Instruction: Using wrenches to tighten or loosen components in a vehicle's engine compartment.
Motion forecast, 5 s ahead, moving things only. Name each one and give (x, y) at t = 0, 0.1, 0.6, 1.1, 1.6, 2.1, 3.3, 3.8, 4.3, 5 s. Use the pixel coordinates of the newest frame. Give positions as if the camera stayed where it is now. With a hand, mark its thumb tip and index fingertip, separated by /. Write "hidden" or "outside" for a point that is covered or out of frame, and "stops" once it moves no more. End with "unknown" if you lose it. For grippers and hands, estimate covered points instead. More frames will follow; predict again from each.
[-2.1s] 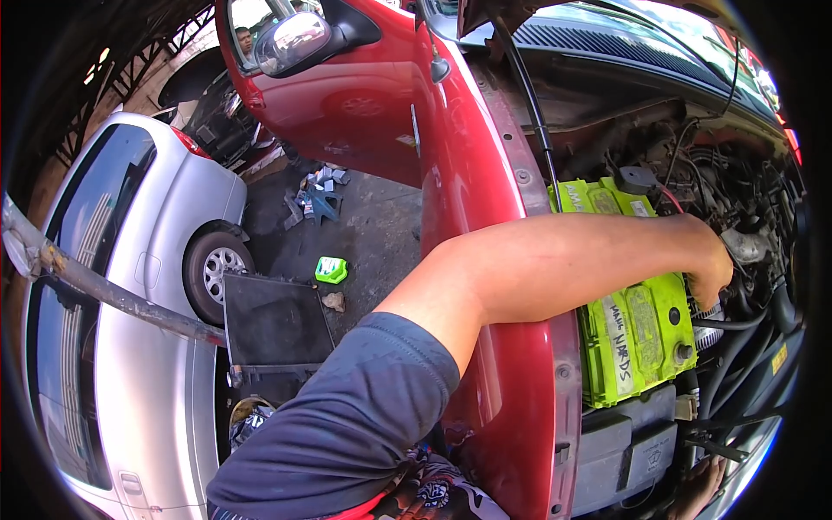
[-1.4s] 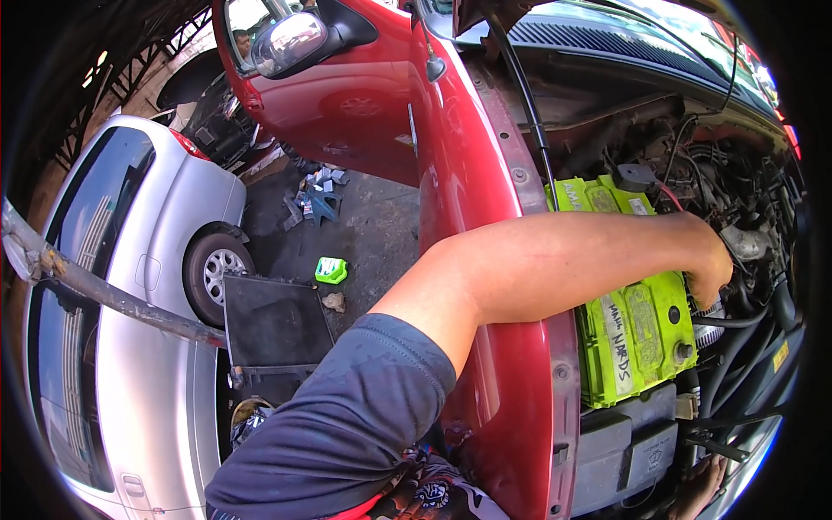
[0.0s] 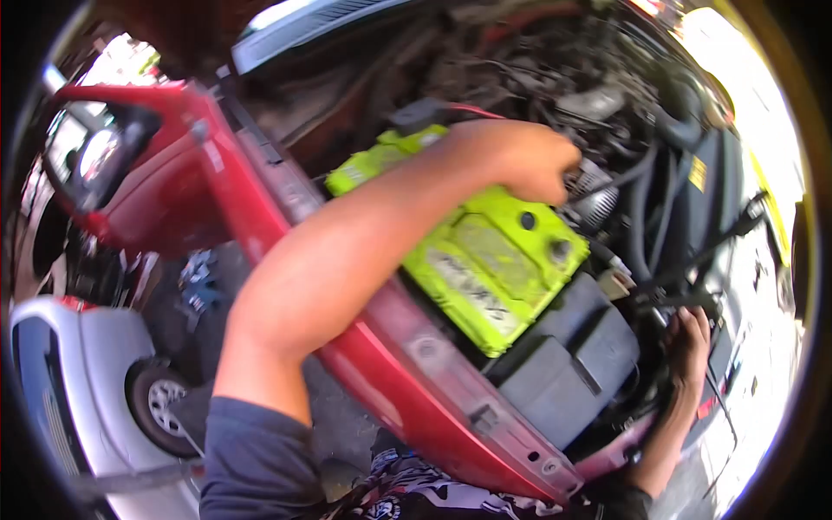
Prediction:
red, black and orange rag: (706, 408) (706, 408) (706, 408) (706, 408) (706, 408) (712, 397) (585, 440) (728, 450) (716, 403) (605, 384)
left hand: (569, 200)/(579, 180) (531, 191)/(552, 167) (518, 177)/(544, 156) (504, 140)/(529, 123) (461, 122)/(482, 106) (482, 140)/(509, 125) (644, 371)/(673, 322) (696, 443)/(734, 299) (600, 493)/(671, 434) (488, 164)/(509, 135)
right hand: (694, 318)/(691, 323) (676, 306)/(673, 312) (696, 353)/(698, 356) (703, 424)/(705, 424) (721, 395)/(725, 395) (710, 398)/(711, 397) (595, 414)/(592, 373) (710, 423)/(740, 315) (746, 328)/(702, 319) (621, 415)/(631, 399)

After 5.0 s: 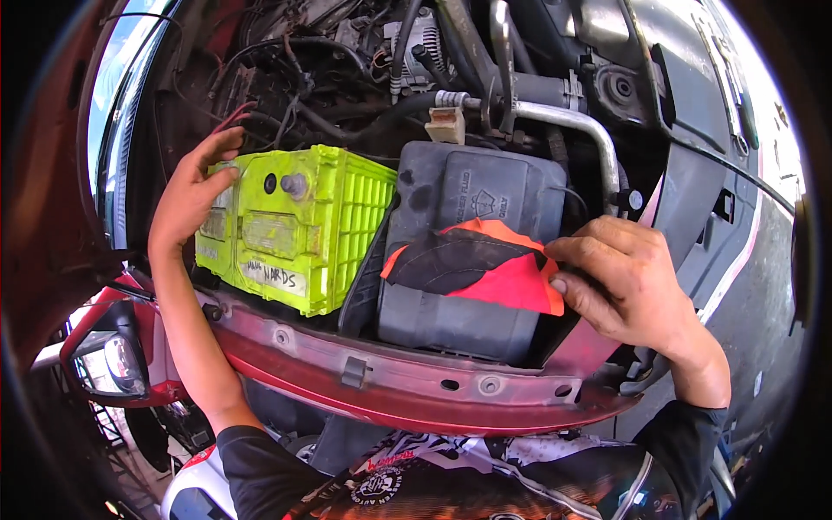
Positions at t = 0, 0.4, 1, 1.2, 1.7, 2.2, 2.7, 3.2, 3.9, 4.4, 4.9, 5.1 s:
left hand: (235, 170)/(242, 126) (237, 179)/(241, 137) (232, 182)/(236, 138) (233, 182)/(237, 138) (234, 183)/(237, 138) (235, 183)/(239, 138) (237, 184)/(242, 139) (240, 185)/(247, 140) stops
right hand: (559, 277)/(556, 250) (563, 287)/(565, 269) (565, 298)/(568, 273) stops

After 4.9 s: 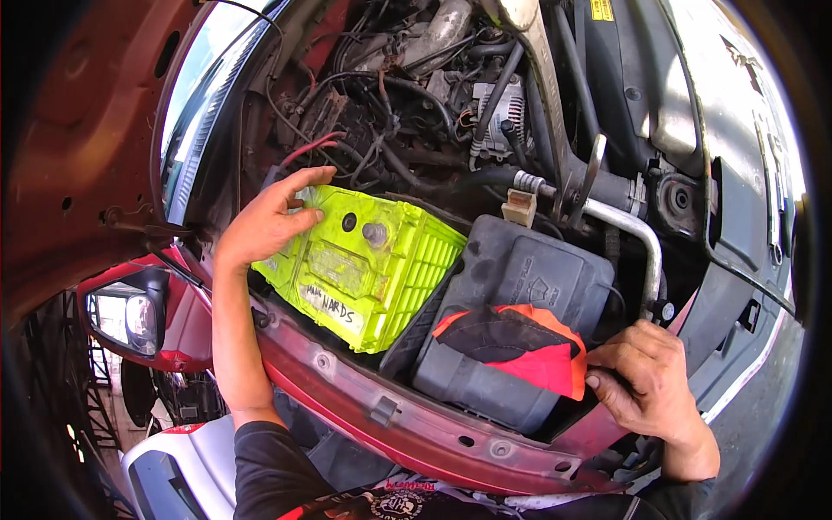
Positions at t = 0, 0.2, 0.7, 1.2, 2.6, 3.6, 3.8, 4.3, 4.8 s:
long combination wrench: (549, 86) (549, 86) (549, 86) (549, 86) (549, 86) (549, 86) (549, 86) (549, 86) (569, 72)
left hand: (319, 216)/(331, 170) (318, 216)/(332, 171) (317, 218)/(331, 171) (337, 241)/(354, 183) (278, 175)/(278, 126) (299, 190)/(304, 138) (306, 198)/(312, 144) (504, 207)/(528, 120) (686, 109)/(675, 61)

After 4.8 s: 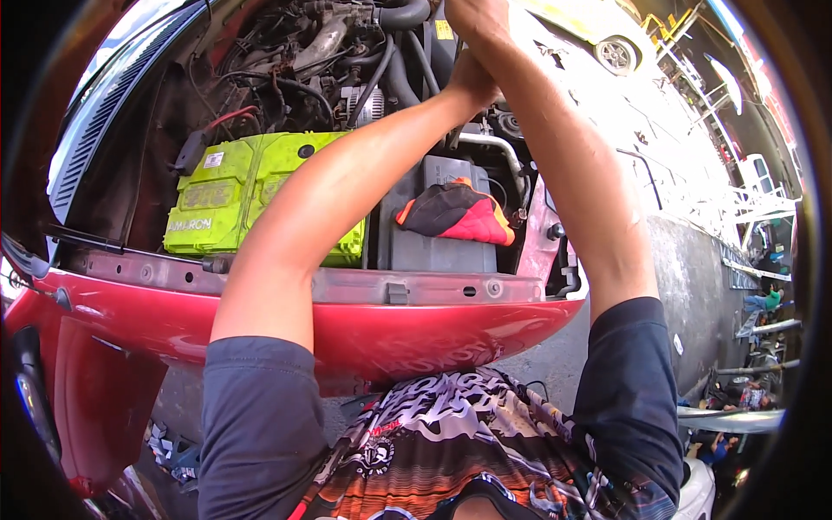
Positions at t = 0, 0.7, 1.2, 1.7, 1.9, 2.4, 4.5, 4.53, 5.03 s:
long combination wrench: (458, 55) hidden hidden hidden hidden hidden (438, 79) stops
shorter combination wrench: (462, 123) hidden hidden hidden hidden hidden (469, 100) stops
left hand: (517, 68)/(509, 50) (486, 34)/(507, 39) (497, 48)/(498, 51) (499, 44)/(490, 28) (508, 47)/(496, 29) (517, 47)/(492, 25) (303, 132)/(311, 111) stops
right hand: outside outside outside outside outside outside (473, 121)/(464, 116) stops

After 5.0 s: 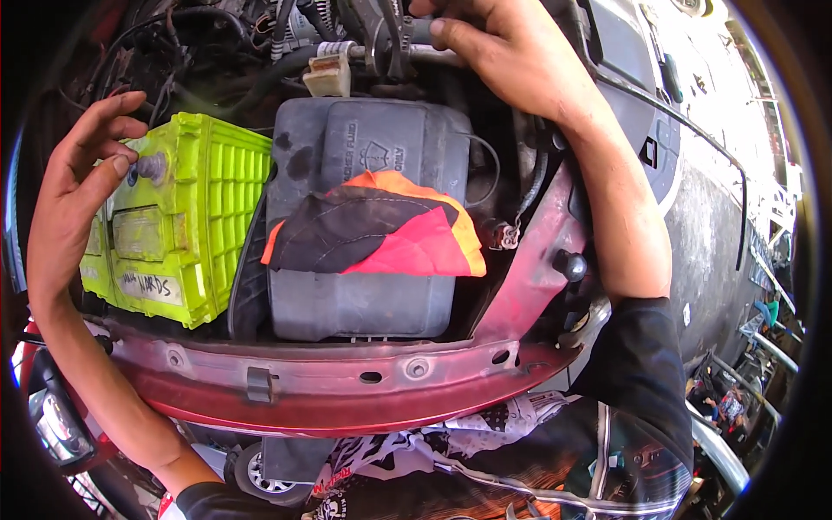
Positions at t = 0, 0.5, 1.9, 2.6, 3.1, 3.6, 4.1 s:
left hand: (119, 160)/(134, 99) (119, 169)/(131, 101) (125, 190)/(138, 113) (136, 210)/(150, 125) (133, 214)/(147, 117) unknown
right hand: (441, 28)/(426, 13) (450, 18)/(435, 10) (445, 53)/(438, 38) (449, 65)/(444, 47) (453, 67)/(444, 51) unknown

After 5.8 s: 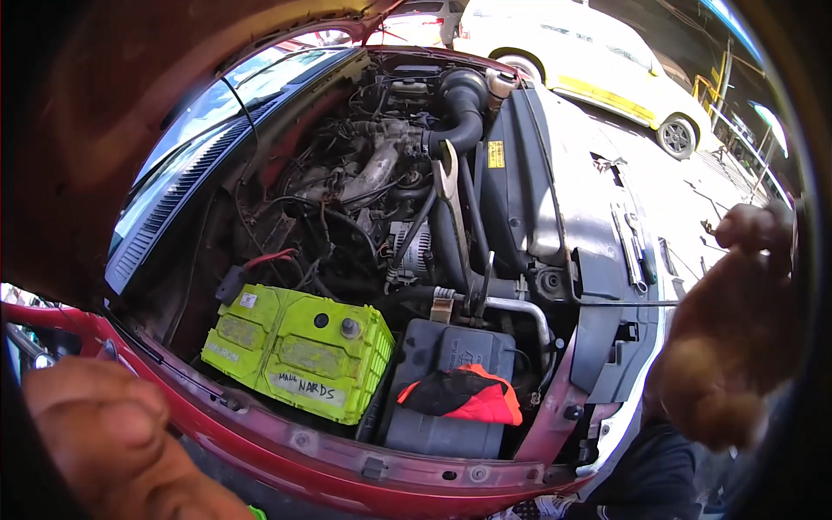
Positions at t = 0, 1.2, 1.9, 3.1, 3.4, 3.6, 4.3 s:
long combination wrench: (456, 214) (448, 201) (460, 222) (473, 234) (475, 250) (470, 257) (456, 262)
shorter combination wrench: (485, 283) (478, 273) (468, 291) (484, 287) (489, 281) (484, 286) (466, 298)
right hand: (682, 320)/(722, 166) (459, 286)/(472, 278) (476, 227)/(478, 260) (485, 223)/(485, 227) (497, 223)/(495, 224) (493, 223)/(491, 221) (470, 230)/(462, 237)

